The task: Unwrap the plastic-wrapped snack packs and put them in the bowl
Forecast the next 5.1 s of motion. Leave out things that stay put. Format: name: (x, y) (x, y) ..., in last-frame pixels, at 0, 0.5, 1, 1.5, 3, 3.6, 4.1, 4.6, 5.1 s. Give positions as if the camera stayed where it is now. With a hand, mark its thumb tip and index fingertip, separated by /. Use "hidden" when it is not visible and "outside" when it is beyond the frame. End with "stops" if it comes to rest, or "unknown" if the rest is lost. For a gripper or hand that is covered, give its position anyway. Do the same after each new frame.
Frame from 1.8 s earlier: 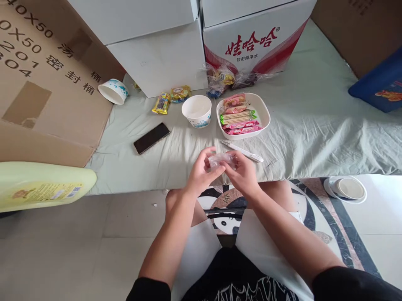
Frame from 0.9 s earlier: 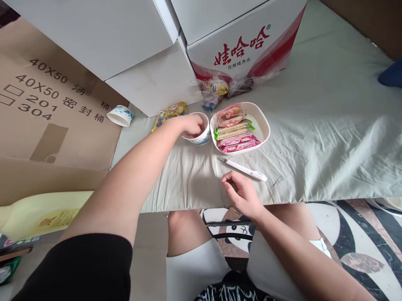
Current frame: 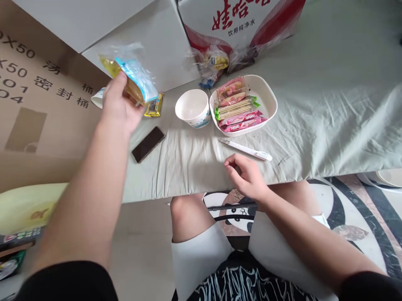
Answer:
blue and yellow snack packs: (131, 78) (218, 181) (206, 155) (209, 154) (213, 155) (219, 160) (216, 159) (216, 167) (211, 164)
clear plastic wrap sheet: (129, 71) (220, 172) (206, 151) (208, 151) (215, 152) (207, 158) (211, 159) (203, 168) (200, 159)
white utility knife: (247, 150) (246, 150) (245, 150) (269, 164) (278, 151) stops
left hand: (134, 69)/(138, 77) (209, 173)/(223, 161) (209, 158)/(210, 152) (210, 157)/(201, 147) (221, 163)/(206, 148) (191, 157)/(186, 155) (201, 158)/(202, 156) (205, 191)/(204, 199) (202, 167)/(193, 162)
right hand: (227, 168)/(226, 171) (227, 170)/(223, 143) (254, 155)/(247, 150) (273, 184)/(263, 184) (240, 175)/(241, 148) (246, 168)/(235, 154) (231, 166)/(226, 143) (255, 189)/(241, 187) (219, 177)/(211, 176)

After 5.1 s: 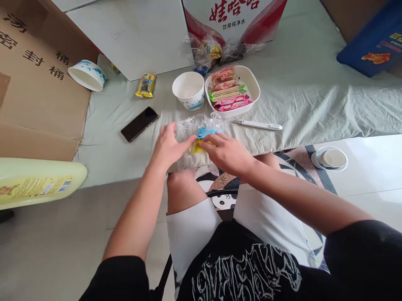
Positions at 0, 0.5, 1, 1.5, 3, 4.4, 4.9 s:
blue and yellow snack packs: (204, 138) (214, 135) (278, 81) hidden (247, 73) (247, 78) (247, 78)
clear plastic wrap sheet: (195, 134) (195, 137) (202, 125) (174, 121) (175, 123) (213, 142) (217, 166)
left hand: (196, 140)/(188, 136) (197, 128)/(194, 130) (189, 134)/(188, 137) (188, 138)/(184, 143) (189, 138)/(186, 143) (193, 149)/(191, 155) (188, 159)/(190, 164)
right hand: (212, 147)/(204, 149) (212, 147)/(214, 131) (268, 81)/(267, 78) unknown

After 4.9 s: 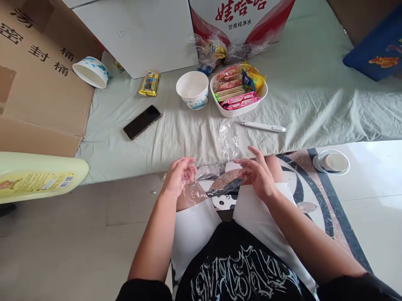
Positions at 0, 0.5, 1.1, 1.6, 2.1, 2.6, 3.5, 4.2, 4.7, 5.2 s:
clear plastic wrap sheet: (218, 166) (209, 170) (201, 165) (205, 138) (203, 131) (205, 139) (209, 149) (209, 143) (203, 143) (209, 135)
left hand: (189, 158)/(192, 163) (160, 152)/(163, 157) (158, 154)/(160, 159) (161, 111)/(164, 120) (166, 153)/(168, 155) (172, 157)/(176, 163) (173, 152)/(170, 142) (183, 145)/(175, 129) (193, 152)/(185, 126) (203, 151)/(205, 146)
right hand: (246, 163)/(247, 151) (243, 175)/(240, 152) (240, 180)/(230, 160) (245, 138)/(252, 123) (242, 139)/(261, 103) (240, 135)/(244, 147) (251, 147)/(240, 129) (237, 156)/(240, 147) (216, 171)/(217, 139) (211, 154)/(213, 152)

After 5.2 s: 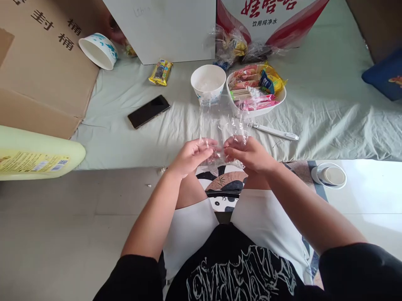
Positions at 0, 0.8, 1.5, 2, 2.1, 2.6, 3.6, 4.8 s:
clear plastic wrap sheet: (223, 134) (228, 155) (220, 143) (225, 144) (227, 146) (232, 147) (240, 128) (237, 126)
left hand: (216, 150)/(216, 144) (205, 147)/(211, 151) (214, 144)/(211, 144) (215, 147)/(212, 142) (217, 146)/(213, 142) (216, 147)/(213, 145) (238, 123)/(232, 136) (226, 133)/(227, 133)
right hand: (223, 153)/(224, 152) (241, 145)/(237, 150) (237, 139)/(234, 134) (238, 147)/(234, 143) (236, 148)/(236, 145) (256, 132)/(253, 136) (242, 126)/(249, 120) (236, 131)/(240, 122)

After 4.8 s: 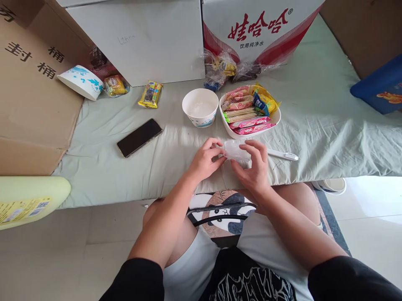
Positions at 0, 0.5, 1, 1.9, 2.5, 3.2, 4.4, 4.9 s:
clear plastic wrap sheet: (236, 151) (234, 162) (231, 163) (236, 156) (237, 159) (232, 153) hidden hidden
left hand: (224, 157)/(226, 157) (223, 170)/(228, 164) (222, 169)/(227, 166) (230, 168)/(228, 162) (232, 166)/(232, 155) (227, 164)/(218, 164) (204, 130)/(201, 131) (211, 131)/(206, 132)
right hand: (235, 158)/(239, 149) (238, 172)/(238, 155) (234, 174)/(230, 169) (238, 161)/(239, 148) (239, 160)/(238, 146) (234, 149)/(243, 138) unknown

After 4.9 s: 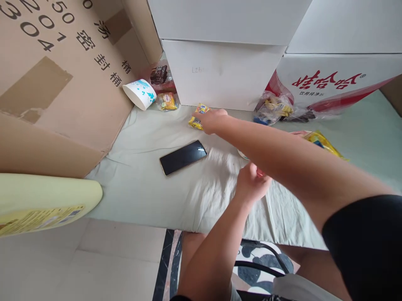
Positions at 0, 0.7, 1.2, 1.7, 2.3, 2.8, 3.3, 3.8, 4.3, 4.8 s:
white utility knife: (341, 210) (341, 210) (341, 210) (341, 210) (341, 210) (341, 210) (325, 198) (307, 210) (296, 207) (300, 204)
plastic-wrapped yellow snack pack: (199, 116) (211, 118) (288, 169) (298, 189) (288, 192) (284, 192) (272, 178) (269, 173) (274, 175) (250, 168)
left hand: (275, 170)/(270, 169) (277, 178)/(272, 180) (300, 192)/(290, 170) (311, 230)/(295, 198) (308, 213)/(282, 174) (299, 202)/(288, 187) (289, 183)/(270, 174) (280, 185)/(268, 185) (276, 190)/(275, 191) (268, 181)/(241, 153)
right hand: (196, 131)/(195, 121) (209, 128)/(210, 120) (318, 192)/(308, 179) (318, 210)/(321, 182) (302, 203)/(290, 189) (300, 211)/(287, 191) (334, 206)/(322, 195) (308, 219)/(296, 213) (292, 214)/(284, 218) (298, 212)/(296, 211)

